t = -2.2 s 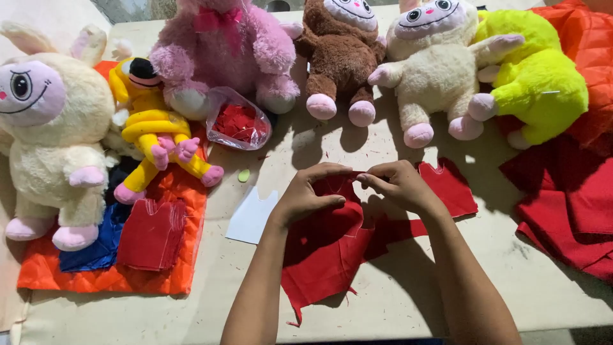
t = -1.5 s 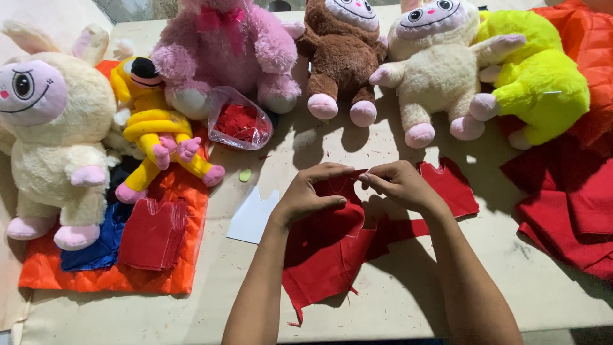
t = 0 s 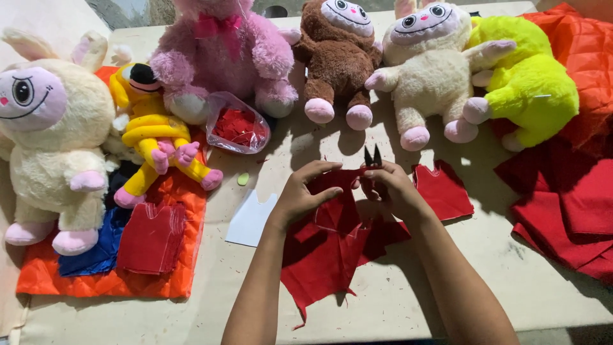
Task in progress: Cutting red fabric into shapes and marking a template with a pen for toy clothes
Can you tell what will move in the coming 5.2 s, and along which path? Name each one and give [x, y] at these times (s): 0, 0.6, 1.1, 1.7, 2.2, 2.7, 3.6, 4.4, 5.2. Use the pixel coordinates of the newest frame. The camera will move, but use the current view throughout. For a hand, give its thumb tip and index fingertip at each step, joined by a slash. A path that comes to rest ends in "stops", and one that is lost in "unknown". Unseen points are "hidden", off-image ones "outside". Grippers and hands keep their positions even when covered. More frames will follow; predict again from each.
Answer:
red fabric with traced outline: [328, 235] [345, 196] [343, 177] [332, 169] [335, 169] [327, 158] [340, 169] [346, 164] [333, 146]
black thread snips: [373, 163] [397, 155] [395, 153] [381, 164] [403, 164] [381, 168] [392, 162] [405, 158] [373, 164]
left hand: [343, 192]/[342, 164] [328, 194]/[317, 175] [345, 203]/[343, 176] [315, 166]/[309, 182] [374, 209]/[364, 216] [337, 168]/[314, 150] [328, 156]/[317, 160] [347, 177]/[348, 155] [336, 169]/[319, 143]
right hand: [364, 172]/[363, 174] [392, 163]/[385, 162] [386, 159]/[385, 164] [359, 172]/[365, 171] [382, 151]/[384, 176] [362, 170]/[371, 183] [365, 164]/[371, 166] [383, 153]/[386, 150] [381, 158]/[363, 165]

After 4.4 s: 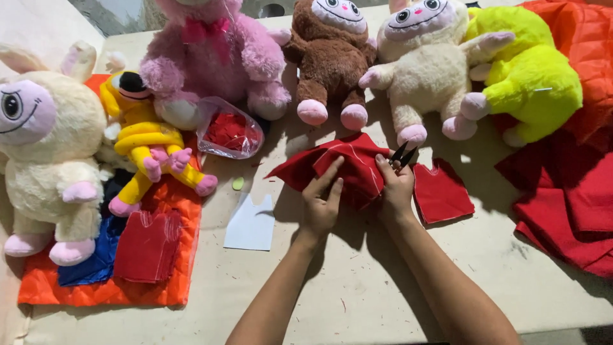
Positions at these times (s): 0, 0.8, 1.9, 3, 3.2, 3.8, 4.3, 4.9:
red fabric with traced outline: [340, 166] [327, 148] [328, 151] stops
black thread snips: [401, 158] [368, 165] [353, 184] stops
left hand: [340, 179]/[340, 157] [330, 171]/[313, 145] [340, 179]/[318, 142] [337, 178]/[313, 141] [337, 179]/[313, 142] [340, 182]/[315, 142] [345, 184]/[319, 143] [349, 185]/[322, 144]
right hand: [379, 154]/[382, 150] [376, 160]/[358, 167] [352, 176]/[348, 194] [348, 177]/[347, 199] [348, 176]/[346, 197] stops

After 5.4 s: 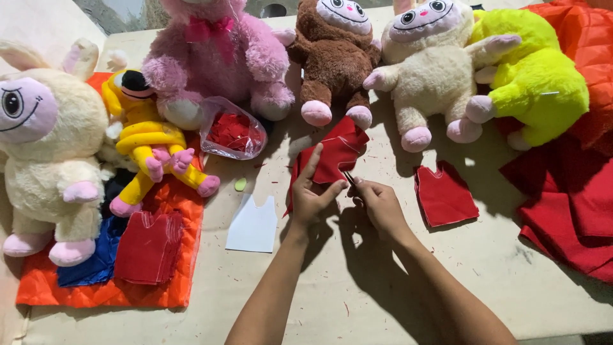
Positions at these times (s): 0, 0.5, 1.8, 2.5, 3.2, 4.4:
red fabric with traced outline: [332, 153] [344, 177] [367, 158] [359, 166] [358, 166] [341, 161]
black thread snips: [351, 183] [386, 168] [354, 198] [345, 199] [345, 198] [388, 165]
left hand: [344, 183]/[315, 142] [337, 207]/[341, 162] [331, 181]/[331, 154] [333, 190]/[334, 153] [333, 192]/[330, 153] [308, 202]/[314, 148]
right hand: [355, 179]/[347, 192] [356, 171]/[362, 176] [361, 184]/[349, 206] [347, 193]/[349, 216] [351, 192]/[354, 214] [365, 164]/[406, 137]

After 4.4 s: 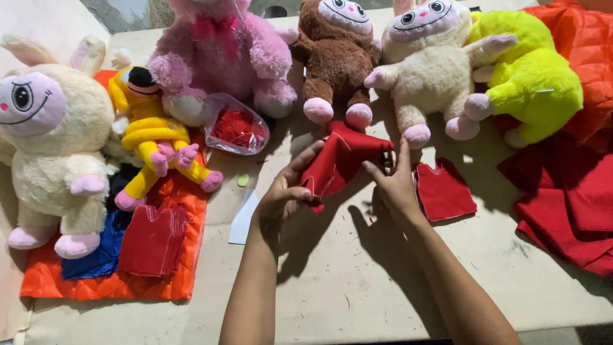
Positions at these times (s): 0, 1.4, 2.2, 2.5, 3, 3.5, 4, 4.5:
red fabric with traced outline: [343, 158] [340, 142] stops
black thread snips: [389, 163] [366, 191] [363, 191] [357, 190] [357, 195] [350, 199] stops
left hand: [311, 197]/[317, 145] [346, 202]/[341, 169] [343, 193]/[335, 154] [338, 193]/[329, 149] [335, 192]/[322, 146] [334, 195]/[318, 144] [338, 200]/[324, 145] [341, 200]/[324, 144]
right hand: [366, 161]/[406, 136] [352, 186]/[354, 178] [363, 183]/[354, 181] [365, 183]/[353, 185] [363, 191]/[353, 199] [358, 195]/[350, 210] [353, 195]/[344, 208] [354, 195]/[344, 206]

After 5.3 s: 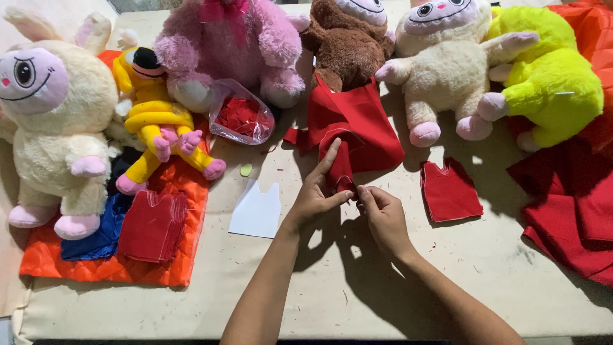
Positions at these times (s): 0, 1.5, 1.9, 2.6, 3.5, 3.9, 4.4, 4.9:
red fabric with traced outline: [351, 132] [355, 140] [356, 147] [357, 151] [355, 152] [350, 151] stops
black thread snips: [357, 195] [355, 197] [351, 206] [351, 206] [370, 194] [363, 184] [373, 187] [384, 184]
small red fabric scrap: hidden hidden hidden hidden [323, 207] [289, 173] [334, 169] [364, 180]
left hand: [354, 198]/[339, 141] [348, 211]/[347, 151] [343, 221]/[353, 165] [338, 226]/[352, 170] [327, 223]/[337, 160] [285, 156]/[271, 137] [328, 175]/[321, 149] [357, 188]/[360, 176]
right hand: [363, 188]/[351, 196] [361, 191]/[352, 204] [353, 197]/[345, 209] [353, 200]/[351, 217] [360, 194]/[364, 170] [365, 194]/[361, 175] [357, 189]/[357, 167] [362, 183]/[364, 175]

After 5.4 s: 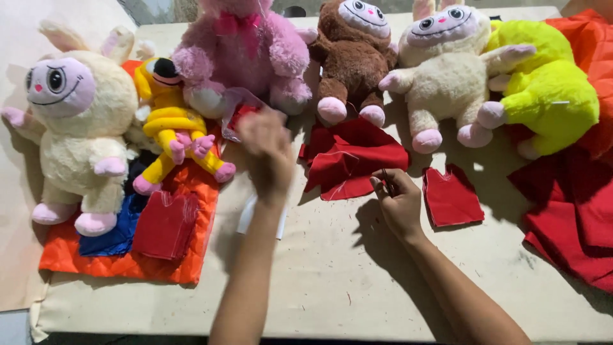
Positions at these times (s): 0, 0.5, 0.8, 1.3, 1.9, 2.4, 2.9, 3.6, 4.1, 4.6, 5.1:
red fabric with traced outline: [352, 156] [354, 158] [355, 158] [357, 158] [354, 160] [343, 217] [346, 193] [344, 202] [355, 215] [344, 194] [357, 177]
black thread snips: [388, 184] [374, 182] [374, 182] [390, 191] [393, 183] [410, 177] [398, 177] [374, 183] [363, 163] [395, 171] [410, 165]
left hand: [278, 128]/[276, 121] [320, 164]/[318, 163] [318, 164]/[322, 140] [331, 171]/[333, 149] [328, 174]/[329, 147] [325, 218]/[353, 170] [338, 187]/[329, 134] [341, 213]/[294, 151] [334, 226]/[307, 179] [327, 154]/[331, 162] [335, 190]/[301, 192]
right hand: [372, 179]/[373, 175] [382, 189]/[380, 178] [378, 190]/[380, 179] [376, 179]/[370, 196] [386, 185]/[379, 176] [390, 169]/[390, 155] [374, 185]/[377, 165] [366, 190]/[353, 190] [357, 179]/[342, 155] [375, 194]/[382, 195] [384, 173]/[389, 171]

